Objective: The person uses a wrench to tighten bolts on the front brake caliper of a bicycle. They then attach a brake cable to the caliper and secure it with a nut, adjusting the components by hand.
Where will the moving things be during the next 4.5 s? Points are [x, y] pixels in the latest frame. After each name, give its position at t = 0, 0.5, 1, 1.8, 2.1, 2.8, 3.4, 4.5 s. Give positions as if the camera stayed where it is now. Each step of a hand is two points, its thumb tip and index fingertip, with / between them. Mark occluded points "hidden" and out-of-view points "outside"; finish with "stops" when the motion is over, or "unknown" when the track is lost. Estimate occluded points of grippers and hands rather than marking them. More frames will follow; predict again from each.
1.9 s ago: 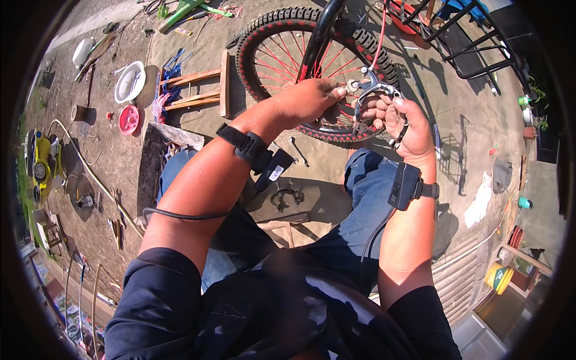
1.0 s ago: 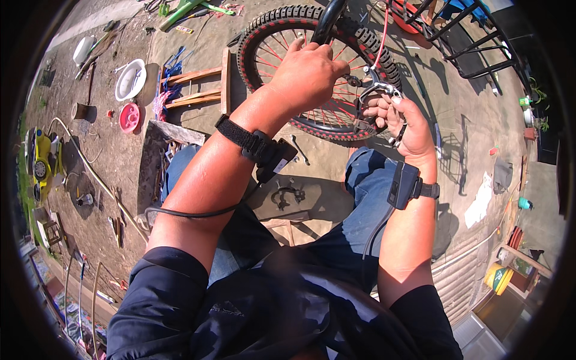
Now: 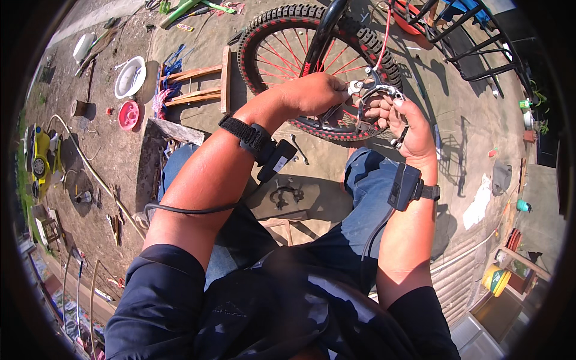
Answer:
small steel wrench: [338, 103] [347, 119] [347, 79] [345, 108] [344, 92] [340, 75] [353, 75] [348, 83]
left hand: [346, 99]/[345, 106] [358, 101]/[364, 113] [335, 79]/[340, 73] [356, 98]/[357, 104] [344, 94]/[342, 94] [336, 72]/[339, 68] [345, 66]/[352, 67] [356, 87]/[351, 82]

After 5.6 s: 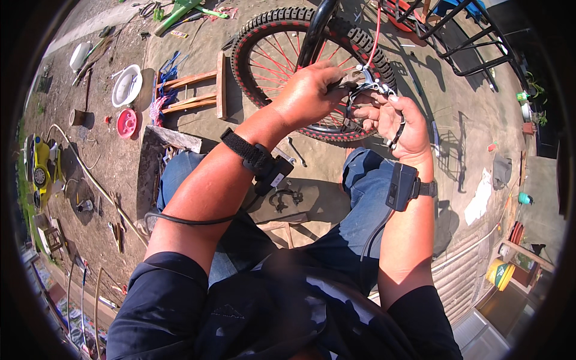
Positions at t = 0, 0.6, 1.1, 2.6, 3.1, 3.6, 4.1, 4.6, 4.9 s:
small steel wrench: [333, 85] [333, 88] [328, 82] [336, 91] [337, 92] [334, 78] [332, 70] [335, 80] [331, 79]
black and silver brake caliper: [372, 86] [372, 88] [370, 85] [370, 92] [372, 94] [371, 95] [371, 99] [373, 102] [372, 109]
left hand: [345, 91]/[342, 86] [341, 98]/[343, 90] [345, 94]/[343, 93] [354, 103]/[354, 102] [356, 109]/[356, 107] [356, 82]/[355, 88] [357, 78]/[355, 78] [361, 92]/[354, 87] [356, 82]/[354, 89]
right hand: [393, 95]/[362, 92] [394, 98]/[366, 98] [392, 88]/[380, 87] [385, 87]/[379, 85] [389, 87]/[380, 87] [391, 88]/[383, 89] [389, 90]/[382, 89] [392, 94]/[383, 94] [388, 97]/[380, 99]

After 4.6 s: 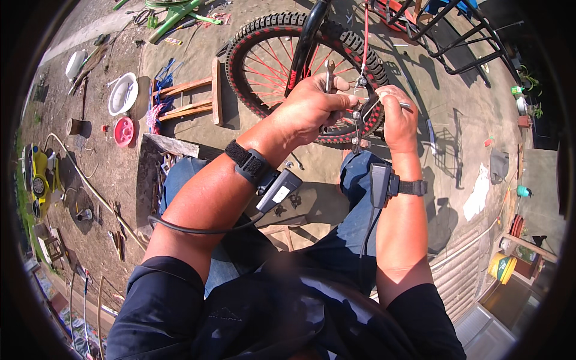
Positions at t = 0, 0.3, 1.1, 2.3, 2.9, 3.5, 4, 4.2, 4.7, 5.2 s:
small steel wrench: [328, 83] [324, 82] [324, 63] [313, 76] [318, 78] [309, 100] [304, 125] [292, 138] [282, 141] [275, 139]
black and silver brake caliper: [367, 103] [366, 110] [357, 143] [450, 139] [397, 172] hidden hidden hidden hidden hidden
red brake cable: [365, 44] [364, 42] [351, 34] [350, 41] [353, 40] [346, 42] [352, 37] stops
left hand: [354, 94]/[347, 89] [349, 84]/[347, 91] [346, 65]/[347, 75] [332, 83]/[332, 83] [333, 78]/[335, 86] [323, 103]/[325, 112] [318, 130]/[318, 140] [302, 152]/[299, 157] [282, 151]/[277, 148] [281, 149]/[279, 145]
right hand: [386, 94]/[377, 95] [382, 98]/[374, 100] [365, 122]/[360, 126] [465, 130]/[460, 133] [395, 176]/[398, 174] [382, 180]/[385, 178] [426, 146]/[426, 139] [439, 138]/[435, 126] [389, 81]/[392, 67] [384, 65]/[386, 62]

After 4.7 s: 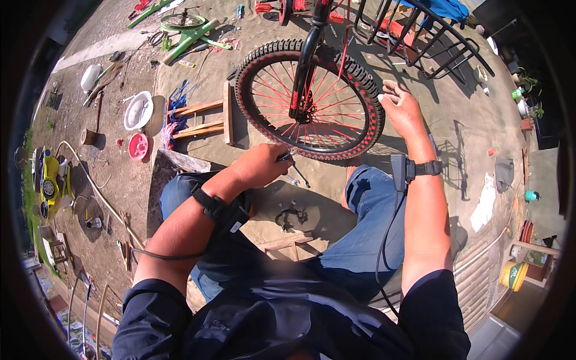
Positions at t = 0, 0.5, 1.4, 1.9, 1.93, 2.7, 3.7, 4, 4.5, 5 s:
small steel wrench: [286, 156] [280, 154] [259, 125] [239, 106] [237, 105] [196, 131] [230, 123] [240, 121] [269, 138] [272, 124]
grey metal brake caliper: [290, 215] [290, 215] [290, 215] [290, 215] [290, 215] [288, 218] [294, 180] [289, 159] [300, 141] [317, 131]
left hand: [286, 165]/[282, 162] [285, 162]/[284, 159] [268, 132]/[268, 135] [248, 109]/[252, 117] [245, 108]/[250, 114] [198, 110]/[207, 109] [218, 109]/[223, 114] [254, 127]/[254, 132] [281, 138]/[286, 149] [288, 124]/[293, 132]
right hand: [381, 97]/[384, 84] [378, 82]/[379, 80] [408, 213]/[406, 211] [416, 157]/[417, 159] [410, 155]/[411, 157] [299, 214]/[299, 211] [317, 169]/[313, 167] [327, 143]/[319, 142] [349, 118]/[340, 110] [361, 113]/[353, 98]

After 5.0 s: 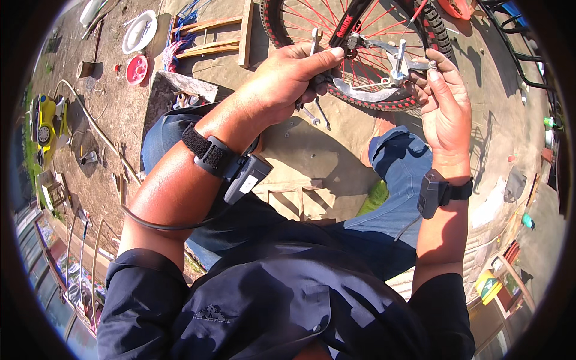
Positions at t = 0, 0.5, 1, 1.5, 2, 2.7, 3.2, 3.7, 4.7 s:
small steel wrench: [313, 49] [332, 43] [339, 45] [340, 43] [339, 44] [338, 47] [334, 45] [332, 46] [337, 49]
grey metal brake caliper: [389, 77] [432, 74] [443, 74] [444, 71] [443, 68] [435, 69] [423, 71] [419, 81] [413, 86]
left hand: [336, 53]/[339, 66] [363, 51]/[359, 55] [370, 60]/[363, 52] [371, 55]/[365, 51] [366, 57]/[364, 55] [361, 54]/[362, 56] [354, 49]/[357, 52] [360, 58]/[357, 51] [363, 63]/[367, 63]
right hand: [435, 72]/[426, 50] [454, 83]/[447, 63] [454, 86]/[448, 66] [452, 86]/[449, 61] [454, 84]/[449, 59] [449, 86]/[446, 61] [442, 92]/[438, 67] [431, 114]/[431, 80] [416, 106]/[425, 71]

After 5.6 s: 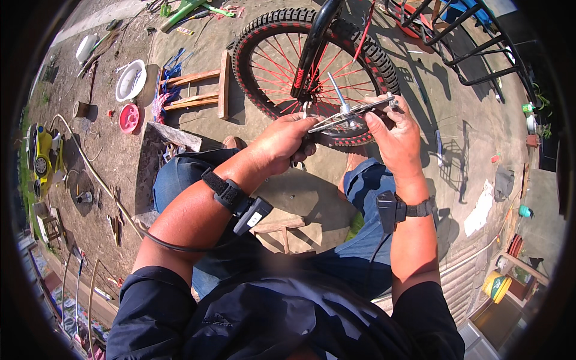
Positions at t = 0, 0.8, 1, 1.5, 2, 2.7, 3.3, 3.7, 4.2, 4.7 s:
small steel wrench: [304, 113] [309, 115] [308, 116] [317, 123] [320, 122] [307, 110] [308, 100] [349, 71] [340, 70] [354, 70]
grey metal brake caliper: [349, 112] [349, 111] [348, 109] [353, 110] [359, 109] [415, 84] [390, 66] [382, 58] [378, 57] [375, 49]
left hand: [316, 117]/[325, 127] [320, 121]/[328, 134] [318, 120]/[328, 131] [328, 125]/[332, 138] [331, 123]/[338, 137] [318, 112]/[328, 127] [321, 101]/[319, 110] [356, 78]/[343, 65] [348, 76]/[338, 76] [365, 81]/[356, 77]
right hand: [367, 115]/[367, 103] [365, 114]/[364, 99] [356, 123]/[364, 93] [339, 139]/[357, 90] [344, 145]/[366, 85] [406, 91]/[423, 72] [378, 69]/[388, 60] [372, 65]/[383, 57] [369, 62]/[381, 55] [362, 55]/[377, 49]

